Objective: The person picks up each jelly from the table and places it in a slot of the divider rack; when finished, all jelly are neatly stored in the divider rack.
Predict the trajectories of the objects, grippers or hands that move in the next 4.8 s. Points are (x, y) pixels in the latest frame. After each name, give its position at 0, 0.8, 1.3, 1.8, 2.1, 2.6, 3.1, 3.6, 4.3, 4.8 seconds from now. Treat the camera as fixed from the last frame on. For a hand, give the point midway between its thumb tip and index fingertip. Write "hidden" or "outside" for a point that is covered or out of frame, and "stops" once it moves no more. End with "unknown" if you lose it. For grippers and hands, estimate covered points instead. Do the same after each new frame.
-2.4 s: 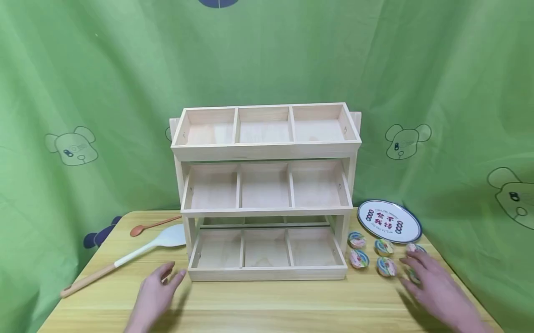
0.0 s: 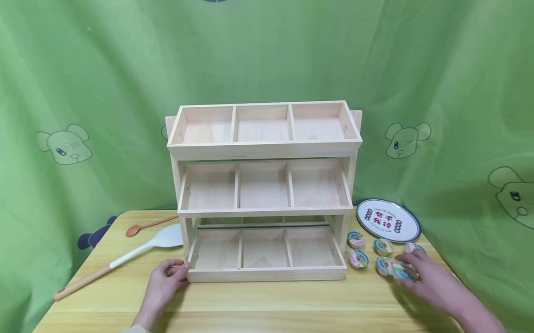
jelly cup with rainbow lid: (405, 273) (378, 264) (357, 254) (334, 249) (324, 247) (312, 242) (295, 242) (280, 242) (258, 242) (242, 242)
right hand: (406, 267) (379, 260) (359, 251) (337, 246) (327, 244) (317, 242) (300, 241) (286, 242) (265, 242) (249, 241)

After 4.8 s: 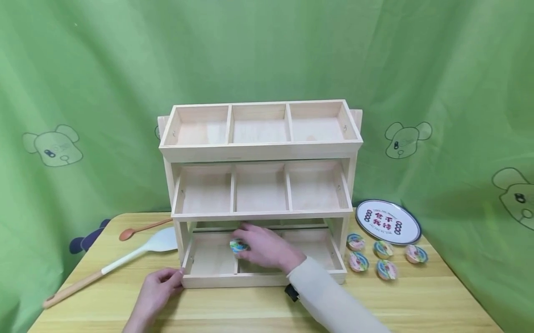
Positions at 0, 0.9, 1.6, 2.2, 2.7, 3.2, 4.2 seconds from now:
jelly cup with rainbow lid: (239, 246) (210, 246) (202, 248) (200, 251) (200, 252) (204, 252) (205, 250)
right hand: (246, 245) (218, 247) (213, 249) (212, 249) (215, 252) (221, 248) (249, 243)

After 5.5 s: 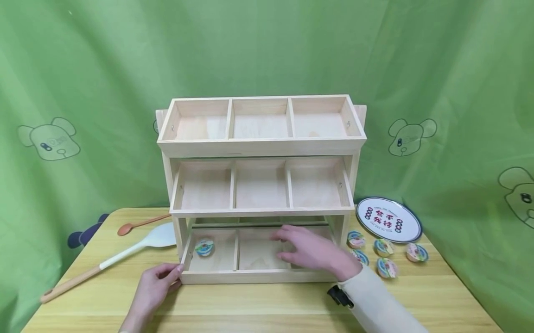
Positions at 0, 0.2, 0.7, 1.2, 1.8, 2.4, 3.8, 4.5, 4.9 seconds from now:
right hand: (286, 245) (292, 246) (308, 251) (322, 254) (347, 254) (366, 254) (389, 265) stops

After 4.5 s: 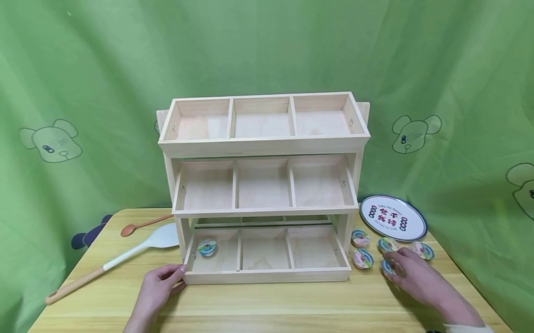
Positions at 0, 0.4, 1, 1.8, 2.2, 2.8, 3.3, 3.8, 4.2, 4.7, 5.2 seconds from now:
jelly cup with rainbow lid: (390, 267) (391, 268) (389, 268) (367, 260) (356, 255) (342, 252) (333, 250) (318, 247) (310, 247) (298, 247) (282, 247)
right hand: (394, 263) (397, 264) (392, 265) (371, 258) (359, 255) (346, 252) (335, 250) (322, 249) (315, 248) (303, 246) (288, 248)

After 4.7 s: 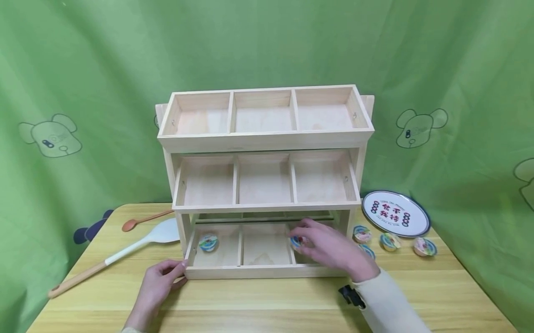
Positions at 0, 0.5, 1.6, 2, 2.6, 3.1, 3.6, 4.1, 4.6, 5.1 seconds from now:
jelly cup with rainbow lid: (299, 243) (283, 243) (248, 244) (231, 246) (217, 255) (215, 256) (218, 256) stops
right hand: (304, 242) (289, 244) (255, 245) (240, 246) (225, 255) (223, 256) (227, 256) (227, 257) (231, 249) (250, 244)

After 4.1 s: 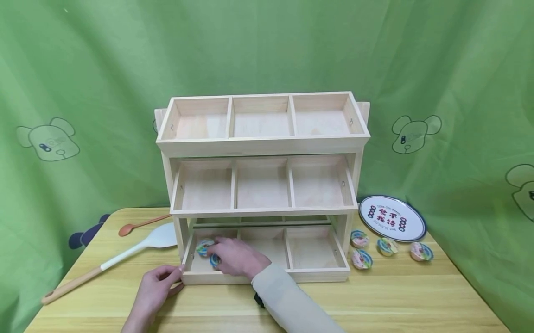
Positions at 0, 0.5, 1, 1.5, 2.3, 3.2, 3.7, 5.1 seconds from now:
right hand: (225, 262) (229, 253) (248, 248) (268, 247) (303, 246) (343, 246) (360, 250) (365, 258)

